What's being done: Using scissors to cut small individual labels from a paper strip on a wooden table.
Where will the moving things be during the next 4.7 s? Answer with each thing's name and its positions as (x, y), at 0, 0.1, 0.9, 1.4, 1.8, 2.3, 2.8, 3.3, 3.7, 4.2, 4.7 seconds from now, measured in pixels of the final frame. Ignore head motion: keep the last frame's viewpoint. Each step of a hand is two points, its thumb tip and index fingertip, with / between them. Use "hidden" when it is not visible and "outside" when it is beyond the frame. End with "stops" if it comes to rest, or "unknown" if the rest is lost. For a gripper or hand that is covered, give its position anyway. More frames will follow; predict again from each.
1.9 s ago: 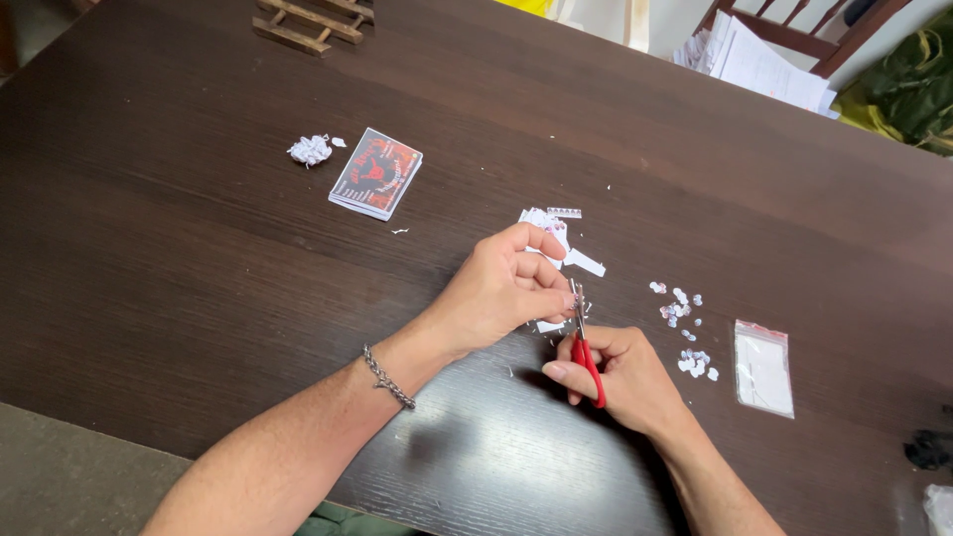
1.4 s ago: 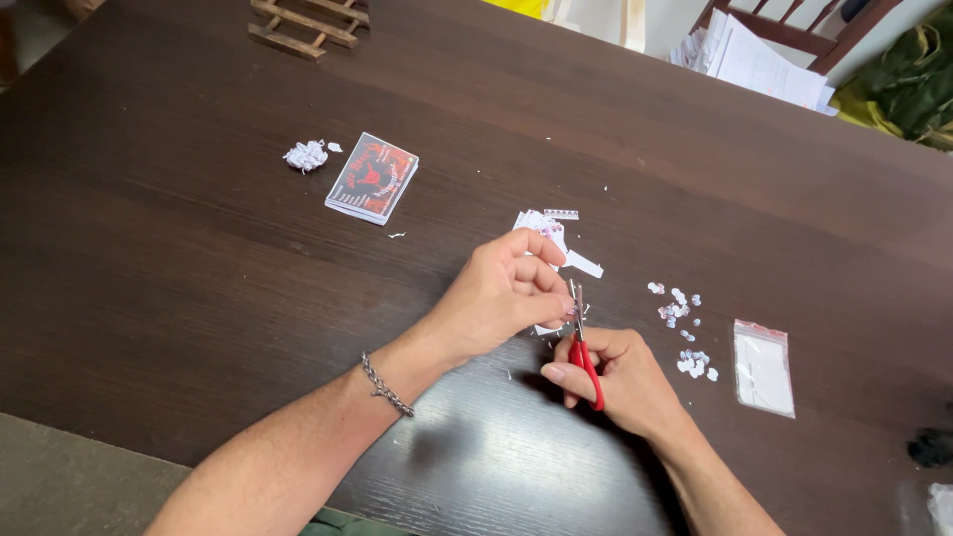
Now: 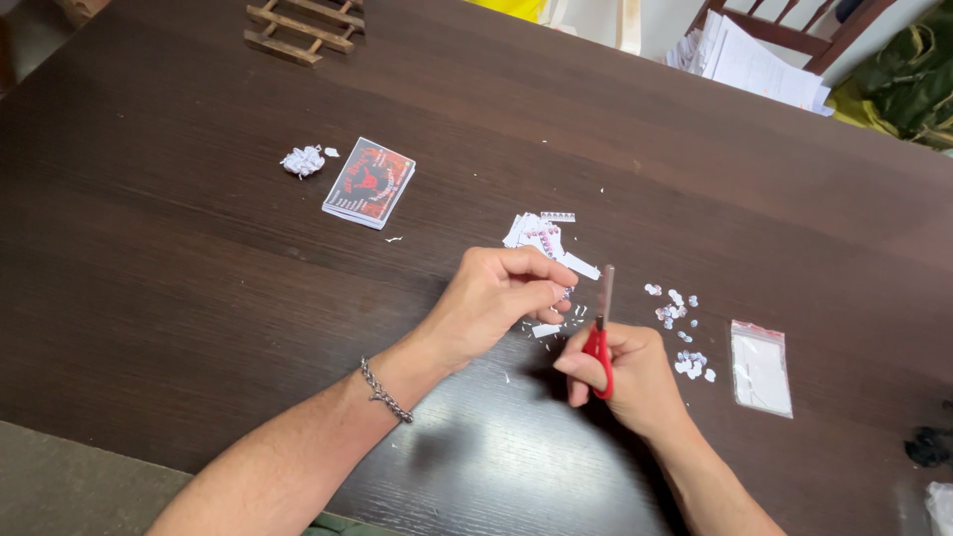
red-handled scissors: (600, 331) (597, 331) (579, 334) (578, 334) (577, 337) (605, 325) (646, 305) (641, 307) (636, 308) (598, 409) (584, 388)
tiny printed paper label: (567, 293) (566, 290) (577, 302) (574, 299) (572, 300) (569, 302) (573, 316) (578, 318) (576, 318) (610, 312) hidden
left hand: (560, 293)/(573, 281) (559, 289)/(571, 278) (568, 307)/(574, 281) (567, 297)/(568, 273) (561, 297)/(562, 270) (554, 299)/(560, 263) (559, 313)/(559, 271) (568, 316)/(574, 267) (571, 324)/(572, 276) (600, 307)/(607, 316) (629, 253)/(632, 258)
right hand: (554, 360)/(563, 366) (565, 381)/(558, 354) (539, 365)/(543, 351) (536, 363)/(548, 368) (535, 365)/(547, 371) (557, 351)/(571, 360) (588, 314)/(602, 289) (583, 320)/(602, 283) (577, 323)/(593, 288) (565, 452)/(568, 396) (567, 437)/(567, 426)

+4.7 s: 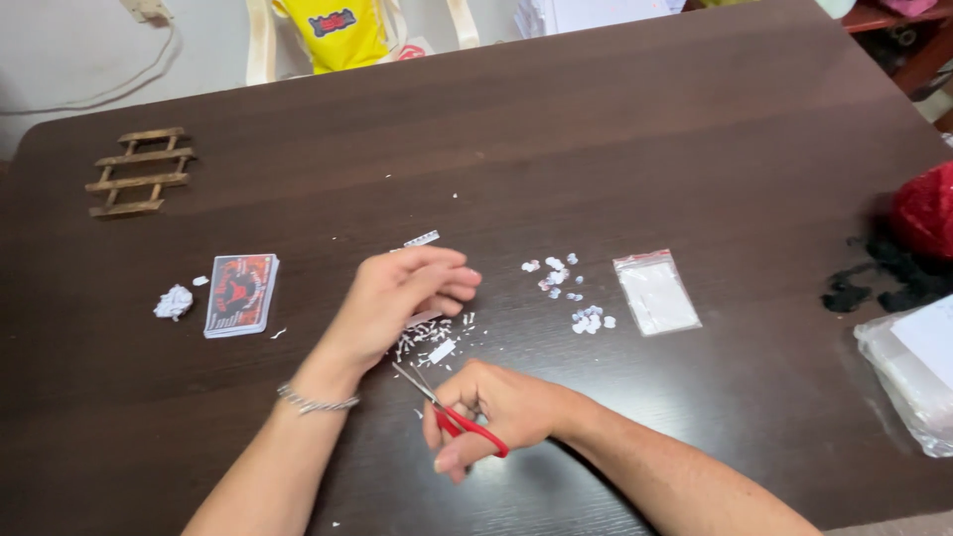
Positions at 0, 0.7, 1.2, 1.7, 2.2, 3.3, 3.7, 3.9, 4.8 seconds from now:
red-handled scissors: (447, 412) (527, 285) (514, 316) (482, 333) (499, 322) (449, 377) (452, 380) (450, 384) (447, 393)
short paper label strip: (441, 351) (441, 351) (444, 361) (448, 372) (457, 352) (444, 339) (440, 352) hidden hidden
left hand: (449, 267)/(466, 264) (335, 353)/(351, 346) (404, 357)/(432, 334) (410, 375)/(426, 381) (432, 362)/(440, 377) (408, 351)/(414, 365) (406, 356)/(413, 363) (405, 359)/(409, 373) (403, 371)/(405, 380)
right hand: (436, 470)/(446, 454) (497, 336)/(505, 356) (483, 347)/(482, 333) (449, 372)/(453, 322) (462, 352)/(466, 327) (422, 416)/(440, 413) (425, 421)/(453, 420) (436, 430)/(439, 419) (424, 432)/(450, 436)

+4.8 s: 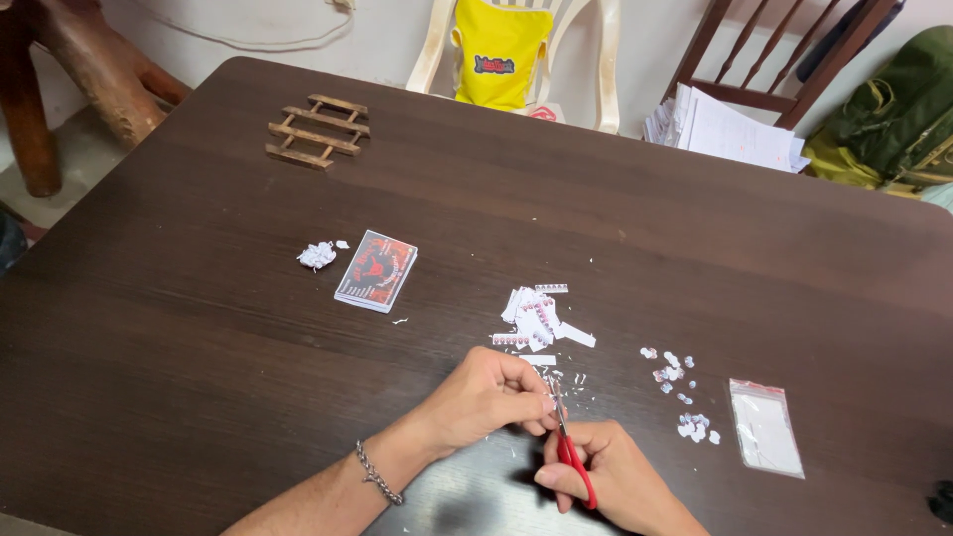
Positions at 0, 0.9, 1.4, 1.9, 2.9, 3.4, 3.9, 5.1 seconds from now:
tiny printed paper label: (552, 408) (544, 376) (556, 389) (555, 391) (559, 395) (559, 390) (553, 377) (560, 387)
left hand: (552, 405)/(549, 414) (540, 373)/(557, 365) (551, 389)/(550, 363) (552, 387)/(542, 354) (556, 398)/(547, 370) (557, 396)/(551, 381) (549, 377)/(554, 370) (557, 386)/(554, 375)
right hand: (533, 469)/(557, 484) (540, 468)/(549, 460) (532, 461)/(553, 471) (530, 458)/(569, 472) (534, 453)/(562, 468) (533, 445)/(564, 470) (539, 478)/(550, 461) (539, 461)/(552, 455)

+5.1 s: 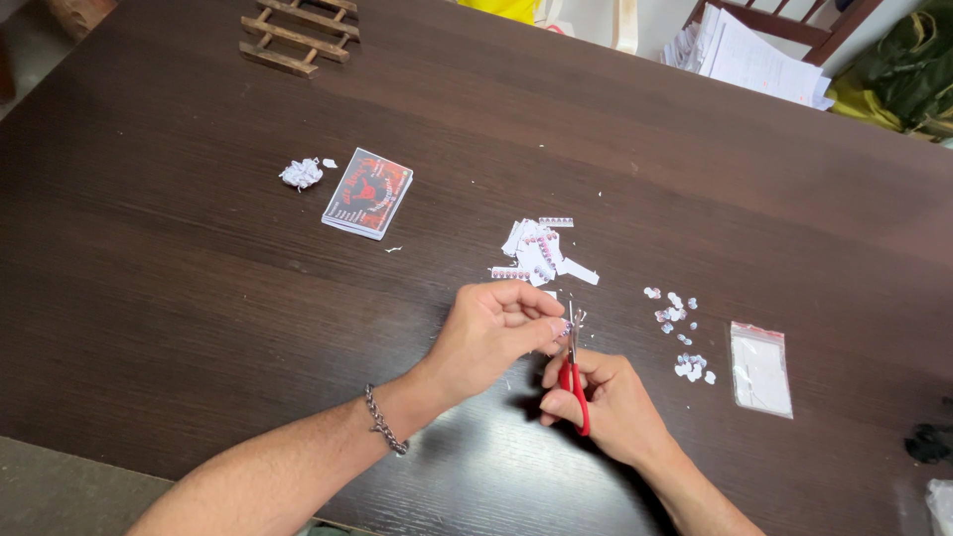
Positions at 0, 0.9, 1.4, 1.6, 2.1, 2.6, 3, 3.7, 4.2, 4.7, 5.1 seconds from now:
red-handled scissors: (572, 368) (572, 367) (572, 369) (571, 369) (625, 345) (575, 370) stops
left hand: (563, 326)/(560, 315) (561, 329)/(561, 318) (559, 322)/(557, 312) (559, 321)/(556, 311) (554, 326)/(559, 317) (557, 328)/(560, 300) (561, 333)/(554, 304) (561, 332)/(552, 299) (556, 323)/(547, 284) (562, 327)/(560, 335) (559, 328)/(559, 339)
right hand: (538, 399)/(551, 394) (538, 390)/(558, 405) (534, 394)/(565, 412) (532, 394)/(564, 411) (571, 354)/(583, 371) (540, 400)/(552, 396) (534, 395)/(556, 405) (533, 392)/(572, 414) (532, 394)/(575, 417) stops

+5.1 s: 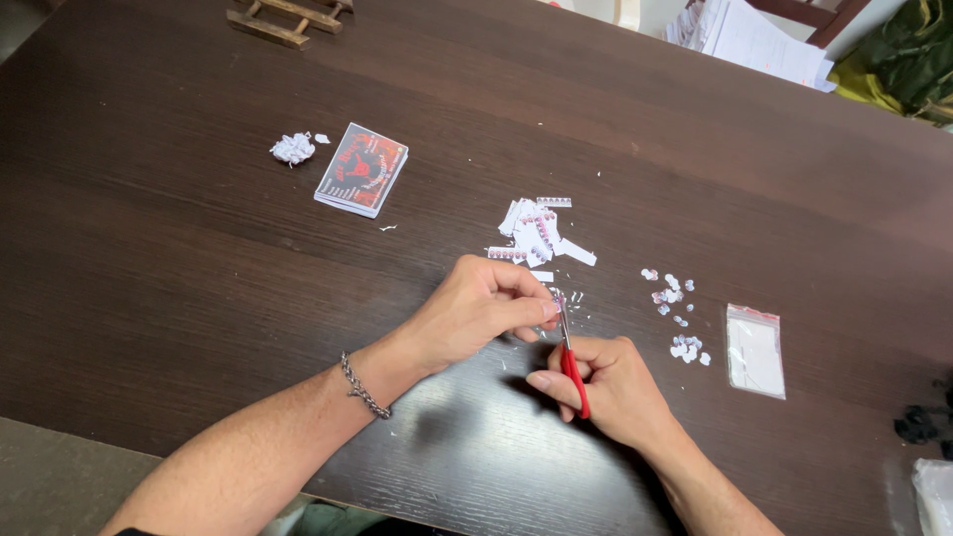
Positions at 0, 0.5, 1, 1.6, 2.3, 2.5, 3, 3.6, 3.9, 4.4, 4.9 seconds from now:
left hand: (554, 309)/(554, 319) (552, 311)/(549, 319) (558, 313)/(558, 323) (559, 311)/(560, 324) (547, 307)/(548, 316) (546, 309)/(545, 319) (557, 319)/(553, 322) (551, 314)/(558, 310) (547, 314)/(552, 310) (562, 307)/(566, 304) (562, 303)/(567, 304)
right hand: (529, 377)/(573, 398) (525, 379)/(564, 398) (527, 374)/(557, 396) (526, 371)/(558, 400) (523, 379)/(562, 403) (521, 380)/(563, 400) (527, 376)/(567, 403) (528, 380)/(552, 399) (543, 378)/(560, 391) (532, 381)/(542, 368) (531, 385)/(540, 368)

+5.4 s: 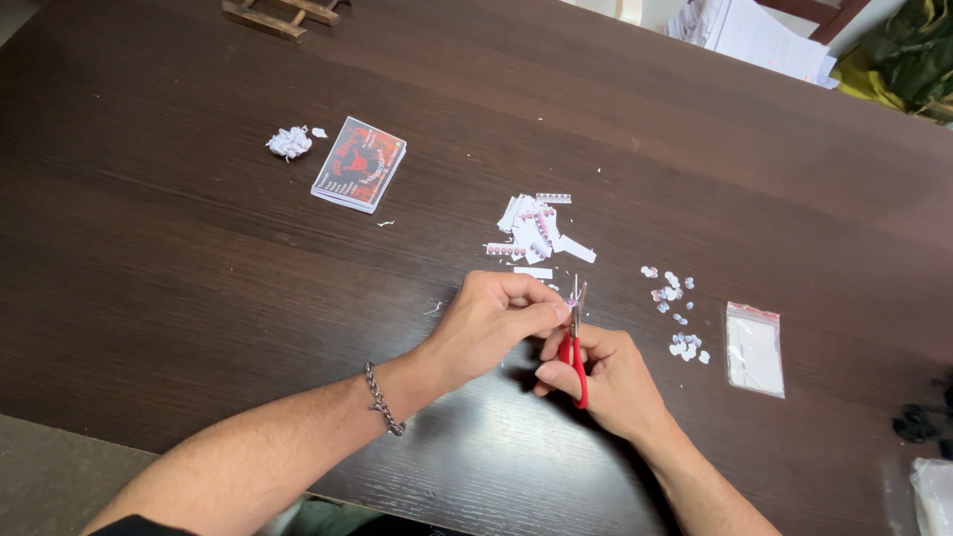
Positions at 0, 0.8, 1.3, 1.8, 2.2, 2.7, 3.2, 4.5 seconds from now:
red-handled scissors: (572, 341) (593, 336) (548, 406) (591, 387) (623, 393) (670, 312) (643, 312) (564, 346)
short paper label strip: hidden hidden hidden hidden (578, 302) (553, 292) (532, 283) (570, 292)
left hand: (570, 317)/(576, 315) (564, 302)/(566, 301) (575, 305)/(577, 309) (601, 378)/(615, 362) (524, 299)/(530, 294) (546, 292)/(555, 296) (536, 267)/(536, 270) (565, 298)/(567, 294)
right hand: (532, 370)/(541, 362) (548, 368)/(556, 359) (543, 473)/(551, 454) (605, 431)/(575, 438) (652, 435)/(606, 435) (697, 329)/(616, 345) (644, 329)/(595, 342) (523, 372)/(554, 371)

